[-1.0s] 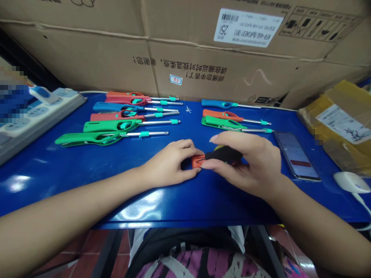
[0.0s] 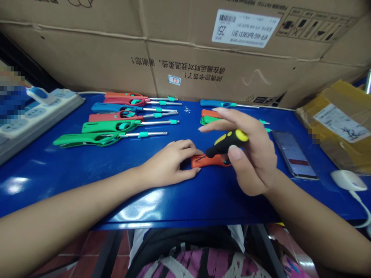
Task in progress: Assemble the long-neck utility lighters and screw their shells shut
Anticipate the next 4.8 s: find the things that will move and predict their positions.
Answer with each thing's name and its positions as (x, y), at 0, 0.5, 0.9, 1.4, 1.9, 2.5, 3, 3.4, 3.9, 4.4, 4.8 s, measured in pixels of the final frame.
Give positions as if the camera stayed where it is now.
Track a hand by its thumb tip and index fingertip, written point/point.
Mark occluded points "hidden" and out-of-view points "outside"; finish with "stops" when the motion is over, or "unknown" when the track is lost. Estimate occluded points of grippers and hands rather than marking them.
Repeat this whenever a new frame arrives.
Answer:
orange long-neck lighter: (216, 160) (212, 161) (205, 161) (215, 160) (215, 160) (215, 160) (211, 161) (212, 162) (212, 161) (215, 160) (215, 159)
right hand: (226, 151)/(215, 119) (213, 157)/(213, 123) (211, 158)/(209, 128) (223, 154)/(211, 122) (217, 150)/(216, 120) (223, 141)/(216, 110) (210, 151)/(208, 125) (214, 151)/(208, 126) (213, 154)/(210, 133) (219, 151)/(208, 124) (220, 144)/(213, 117)

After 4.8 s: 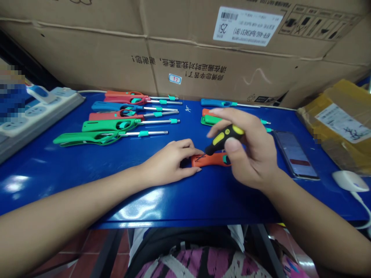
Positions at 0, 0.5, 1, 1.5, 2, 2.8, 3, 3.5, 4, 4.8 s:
black and yellow screwdriver: (221, 139) (220, 136) (218, 139) (226, 145) (220, 144) (220, 138) (225, 144) (219, 145) (221, 145) (227, 143)
orange long-neck lighter: (216, 159) (216, 160) (215, 160) (211, 160) (215, 160) (216, 159) (209, 160) (212, 163) (214, 161) (205, 158)
left hand: (199, 168)/(204, 160) (199, 168)/(205, 160) (199, 168)/(203, 161) (199, 168)/(203, 161) (199, 168)/(202, 162) (201, 169)/(204, 160) (200, 169)/(203, 161) (200, 169)/(203, 161) (197, 169)/(203, 160) (186, 158)/(191, 153)
right hand: (221, 144)/(214, 116) (226, 141)/(214, 112) (220, 146)/(209, 116) (212, 151)/(212, 131) (222, 151)/(207, 125) (222, 146)/(214, 113) (212, 151)/(211, 128) (212, 151)/(205, 134) (217, 150)/(214, 123) (233, 148)/(228, 144)

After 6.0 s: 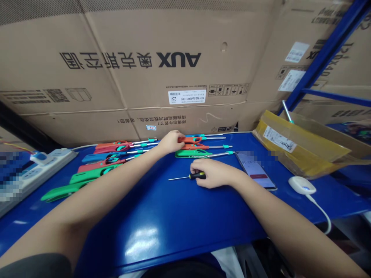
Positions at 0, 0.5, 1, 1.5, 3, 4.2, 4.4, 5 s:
black and yellow screwdriver: (192, 176) (193, 177) (193, 177) (194, 175) (195, 158) stops
green lighter body shell: (192, 154) (192, 154) (192, 154) (194, 157) (176, 188) (176, 192) (176, 191) (175, 189)
green lighter shell cover: hidden hidden hidden hidden (168, 180) (168, 173) stops
right hand: (200, 180)/(196, 177) (200, 181)/(197, 178) (201, 181)/(197, 178) (202, 180)/(201, 177) (186, 179)/(191, 179) (185, 197)/(185, 188) (182, 194)/(185, 188) (182, 179)/(184, 180)

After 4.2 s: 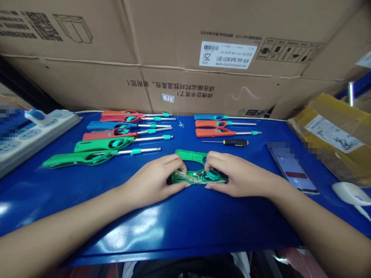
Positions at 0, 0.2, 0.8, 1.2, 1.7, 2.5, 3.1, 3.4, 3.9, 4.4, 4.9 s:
green lighter body shell: (198, 179) (198, 178) (199, 175) (197, 178) (197, 177) (197, 176) (197, 176) (197, 176) (200, 178) (197, 175) (190, 180)
metal lighter neck with wired fuel tank: (196, 178) (196, 177) (200, 171) (198, 172) (198, 171) (202, 166) (202, 166) (196, 169) (198, 163) stops
teal lighter trigger: (211, 176) hidden hidden hidden hidden hidden hidden hidden hidden (226, 170) (219, 170)
left hand: (187, 183)/(185, 176) (188, 184)/(185, 178) (188, 182)/(184, 180) (188, 179)/(187, 177) (186, 177)/(186, 176) (179, 168)/(192, 163) (175, 171)/(190, 173) (174, 175)/(192, 174) (185, 181)/(191, 174) (185, 182)/(188, 172) (179, 187)/(180, 178)
right hand: (209, 186)/(209, 176) (206, 183)/(209, 175) (208, 165)/(210, 166) (203, 177)/(204, 175) (209, 176)/(213, 182) (208, 171)/(210, 162) (208, 169)/(209, 168) (215, 157)/(215, 159) (218, 161)/(215, 162) (230, 175)/(229, 172) (225, 173)/(219, 171)

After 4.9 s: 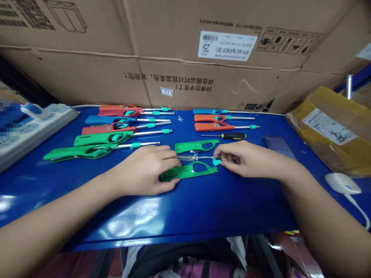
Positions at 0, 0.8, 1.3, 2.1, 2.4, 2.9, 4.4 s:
metal lighter neck with wired fuel tank: (204, 158) (204, 158) (204, 158) (204, 158) (200, 156) (207, 155) (206, 165)
teal lighter trigger: (217, 162) (199, 167) (197, 172) (195, 169) (197, 171) (197, 167) (198, 165)
left hand: (178, 179)/(179, 170) (189, 175)/(198, 164) (190, 176)/(196, 171) (190, 180)/(193, 166) (190, 181)/(194, 165) (186, 176)/(191, 166) (187, 174)/(191, 163)
right hand: (223, 165)/(217, 163) (207, 167)/(205, 167) (202, 175)/(201, 172) (198, 171)/(199, 173) (203, 159)/(205, 162) (219, 158)/(219, 156) (220, 167)/(224, 173)

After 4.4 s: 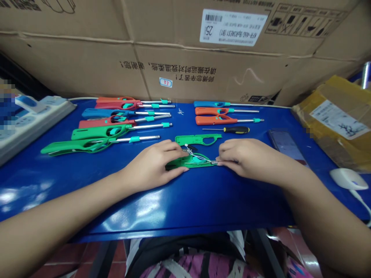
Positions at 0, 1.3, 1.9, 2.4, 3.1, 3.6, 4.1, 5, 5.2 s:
right hand: (221, 161)/(226, 168) (211, 161)/(213, 164) (211, 161)/(211, 163) (225, 160)/(222, 164) (209, 157)/(206, 157) (210, 155)/(209, 159) (209, 160)/(210, 163) stops

